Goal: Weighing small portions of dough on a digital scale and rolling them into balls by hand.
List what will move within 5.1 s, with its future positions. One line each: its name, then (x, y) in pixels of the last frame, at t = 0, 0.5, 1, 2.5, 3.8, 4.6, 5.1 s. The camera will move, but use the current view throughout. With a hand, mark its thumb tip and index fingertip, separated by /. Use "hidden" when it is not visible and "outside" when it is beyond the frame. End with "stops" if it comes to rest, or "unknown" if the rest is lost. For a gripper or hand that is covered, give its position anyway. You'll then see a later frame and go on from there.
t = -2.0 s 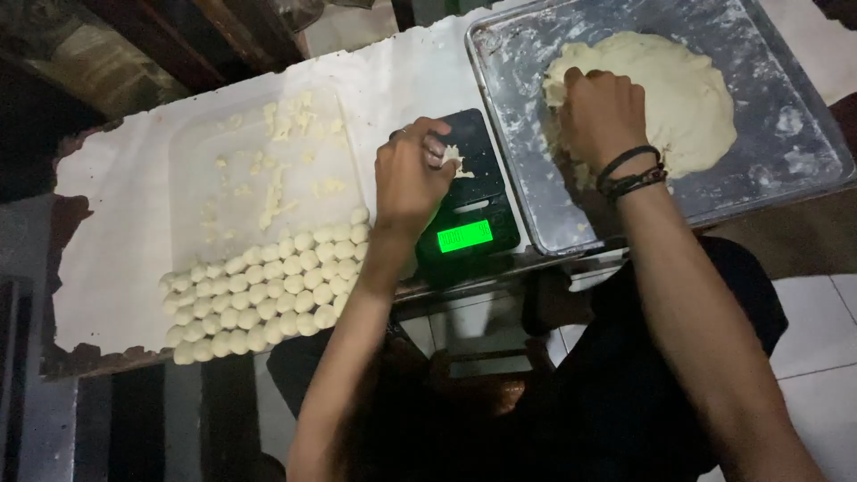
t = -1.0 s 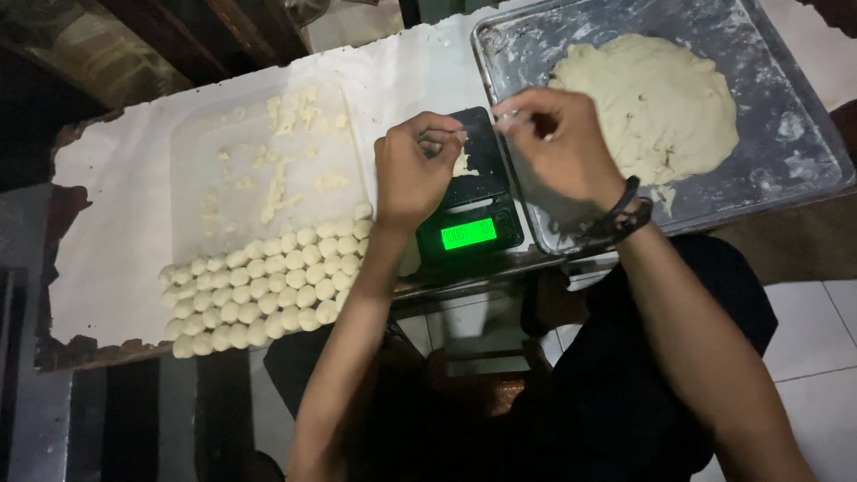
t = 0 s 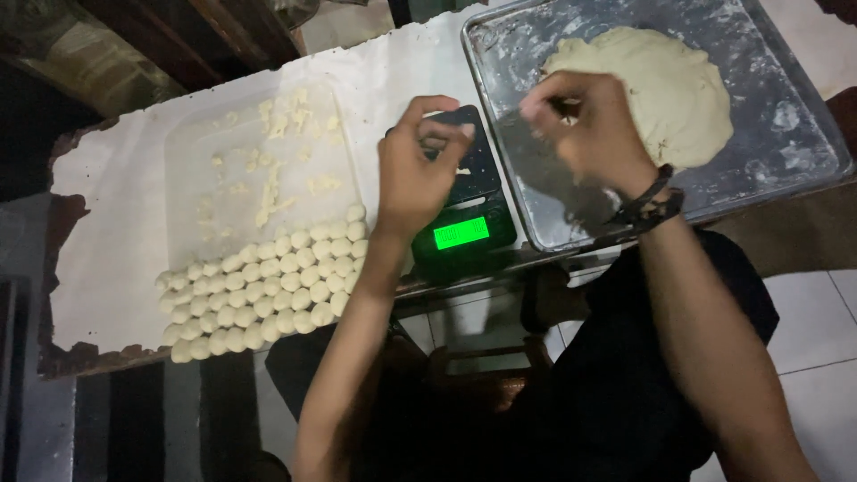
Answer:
left hand: (468, 128)/(460, 109) (445, 169)/(436, 144) (433, 165)/(440, 144) (454, 140)/(449, 113) (427, 140)/(409, 121) (493, 116)/(485, 100) (432, 119)/(436, 114)
right hand: (522, 109)/(523, 115) (629, 87)/(644, 120) (630, 96)/(643, 121) (474, 135)/(466, 137) (601, 71)/(611, 90) (512, 127)/(505, 130) (588, 77)/(588, 67)

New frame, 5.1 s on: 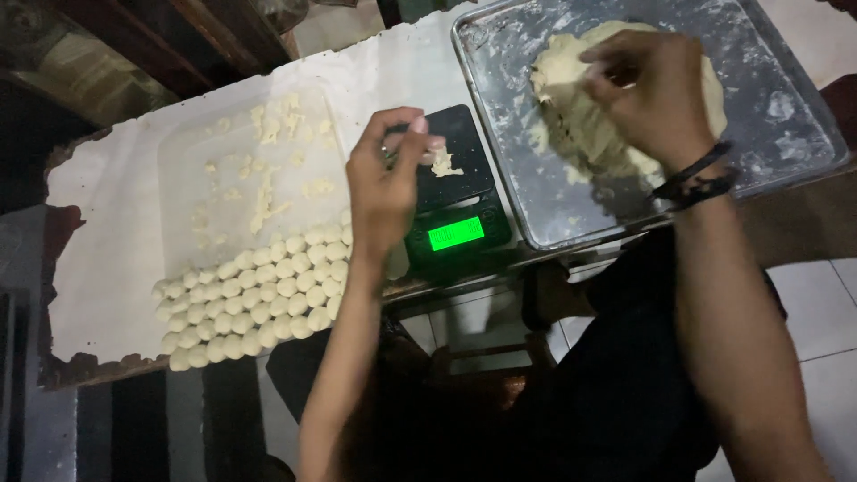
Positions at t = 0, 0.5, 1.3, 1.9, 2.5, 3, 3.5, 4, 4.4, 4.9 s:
left hand: (421, 123)/(425, 117) (422, 155)/(411, 134) (415, 152)/(402, 131) (455, 133)/(448, 110) (484, 134)/(455, 108) (486, 138)/(466, 115) (482, 142)/(457, 107) (502, 178)/(486, 135) (494, 189)/(481, 165) (525, 138)/(526, 129)
right hand: (579, 74)/(579, 65) (620, 54)/(621, 56) (601, 63)/(593, 65) (503, 134)/(507, 114) (507, 134)/(497, 141) (479, 156)/(485, 119) (475, 156)/(479, 110) (484, 176)/(497, 158) (495, 177)/(511, 165) (609, 56)/(597, 70)

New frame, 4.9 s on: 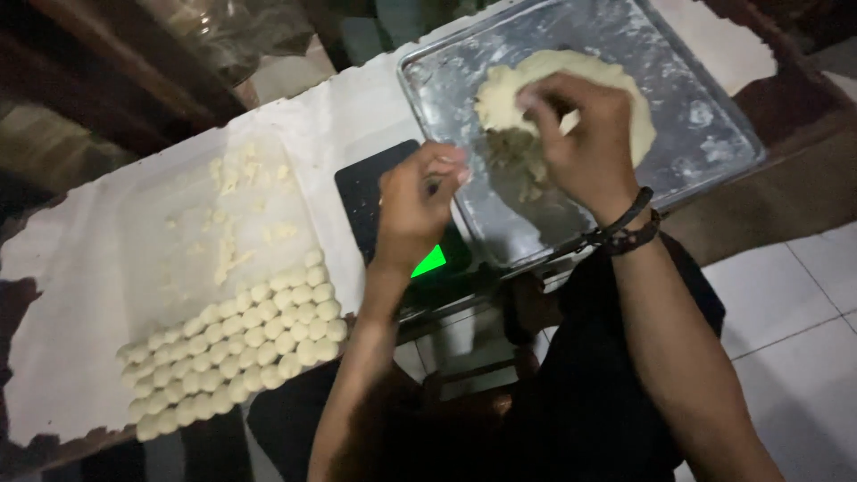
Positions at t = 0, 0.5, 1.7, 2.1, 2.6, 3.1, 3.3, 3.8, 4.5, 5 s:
left hand: (464, 171)/(464, 161) (524, 143)/(544, 111) (568, 129)/(541, 101) (539, 124)/(563, 91) (560, 131)/(568, 115) (546, 143)/(565, 118) (560, 121)/(568, 131) (567, 125)/(575, 98) (563, 113)/(569, 103) (563, 114)/(573, 77)
right hand: (522, 93)/(515, 106) (642, 43)/(633, 69) (642, 49)/(633, 75) (644, 49)/(634, 74) (650, 48)/(642, 71) (658, 48)/(646, 71) (656, 47)/(647, 70) (652, 48)/(646, 73) (653, 49)/(645, 72) (655, 47)/(620, 66)

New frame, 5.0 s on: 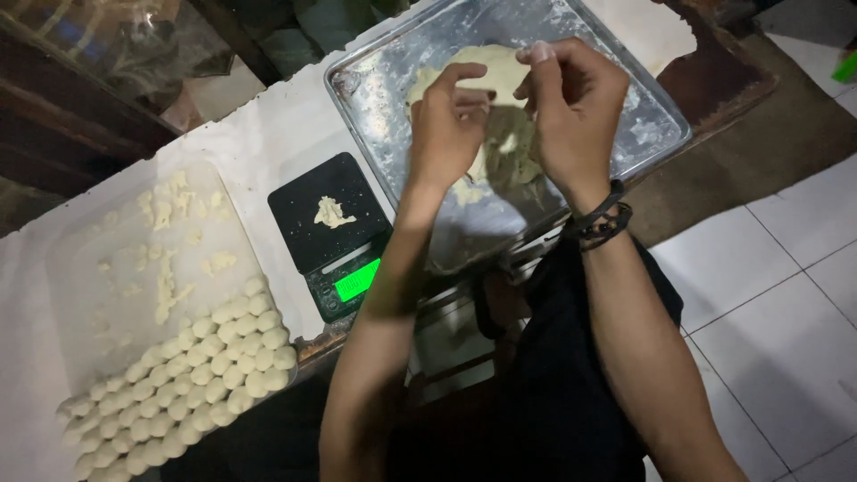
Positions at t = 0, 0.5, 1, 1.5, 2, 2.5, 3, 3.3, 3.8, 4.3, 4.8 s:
small dough portion: (332, 213) (332, 213) (320, 216) (327, 214) (321, 214) (307, 219) (313, 218) (313, 218) (322, 213) (307, 220) (288, 206)
left hand: (482, 111)/(486, 72) (158, 150)/(205, 146) (268, 231)/(255, 210) (308, 225)/(297, 204) (266, 222)/(245, 200) (244, 212)/(238, 187) (262, 202)/(262, 197) (304, 205)/(298, 188) (338, 219)/(332, 194) (313, 221)/(331, 198) (303, 202)/(297, 177)
right hand: (539, 42)/(515, 63) (338, 199)/(307, 174) (331, 219)/(324, 199) (338, 219)/(330, 214) (333, 229)/(335, 224) (304, 209)/(303, 207) (402, 91)/(398, 102) (466, 73)/(472, 84) (509, 80)/(508, 82) (507, 98)/(495, 72) (520, 74)/(503, 68)

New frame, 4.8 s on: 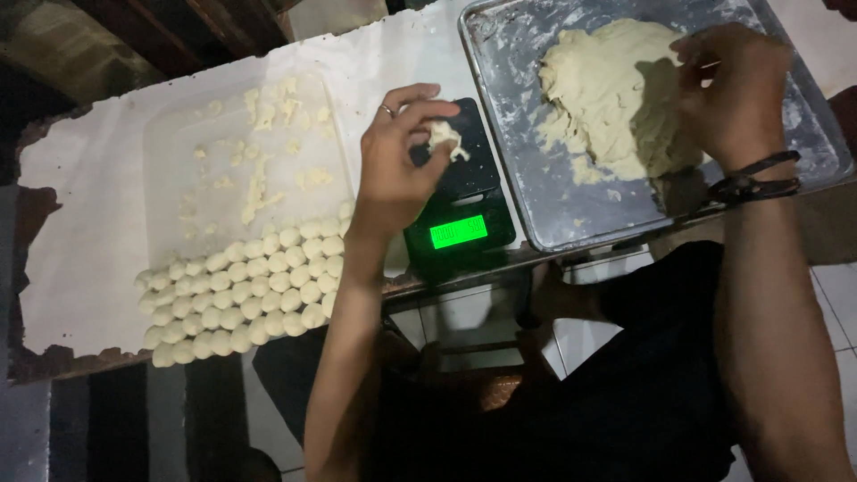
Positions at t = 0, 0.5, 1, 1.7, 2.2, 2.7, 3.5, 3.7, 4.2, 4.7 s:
small dough portion: (445, 139) (443, 180) hidden hidden hidden hidden hidden (426, 151) (400, 173) (400, 173)
left hand: (453, 140)/(459, 112) (449, 177)/(445, 145) (450, 246)/(488, 229) (269, 271)/(348, 178) (269, 281)/(340, 186) (295, 224)/(331, 146) (238, 243)/(246, 175) (262, 215)/(292, 165) (339, 230)/(313, 231) (483, 365)/(468, 365)
right hand: (694, 65)/(677, 55) (714, 28)/(700, 43) (432, 214)/(434, 127) (367, 441)/(312, 312) (328, 443)/(269, 323) (300, 317)/(332, 196) (395, 231)/(388, 204) (401, 149)/(409, 135) (471, 88)/(465, 89) (430, 143)/(420, 121)

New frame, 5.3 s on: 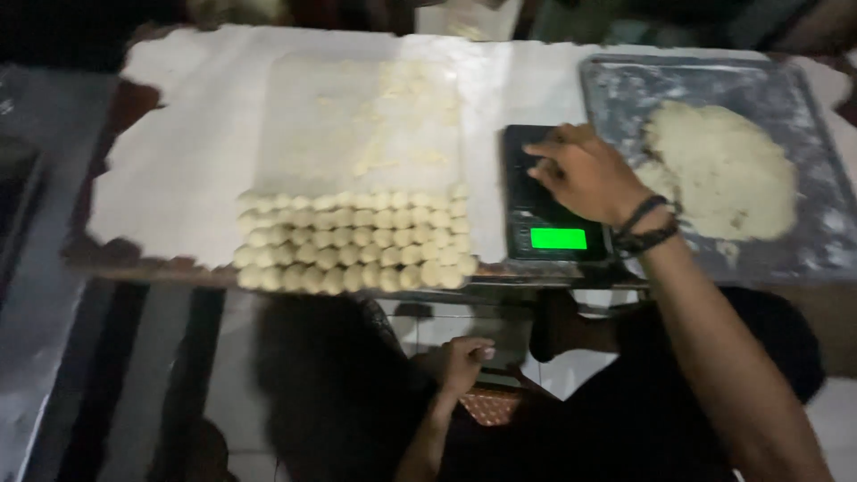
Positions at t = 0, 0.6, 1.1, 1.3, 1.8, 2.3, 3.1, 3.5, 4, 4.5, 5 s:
small dough portion: (546, 166) (435, 179) hidden hidden hidden hidden hidden hidden hidden hidden hidden
small dough portion: hidden hidden hidden hidden hidden hidden hidden (675, 187) (624, 152) (577, 146) (572, 166)
left hand: (488, 345)/(494, 346) (478, 340)/(477, 351) (484, 366)/(472, 347) (502, 361)/(490, 342) (685, 287)/(701, 269) (661, 267)/(675, 270) (662, 274)/(671, 271) (660, 278)/(669, 273) (629, 154)/(605, 136) (574, 144)/(578, 140) (568, 163)/(560, 162)
right hand: (535, 172)/(527, 150) (442, 184)/(433, 167) (482, 176)/(475, 149) (632, 144)/(641, 113) (659, 156)/(655, 129) (684, 179)/(679, 187) (663, 185)/(669, 172) (693, 194)/(686, 186) (634, 155)/(629, 157) (628, 153)/(657, 134) (676, 185)/(699, 156)

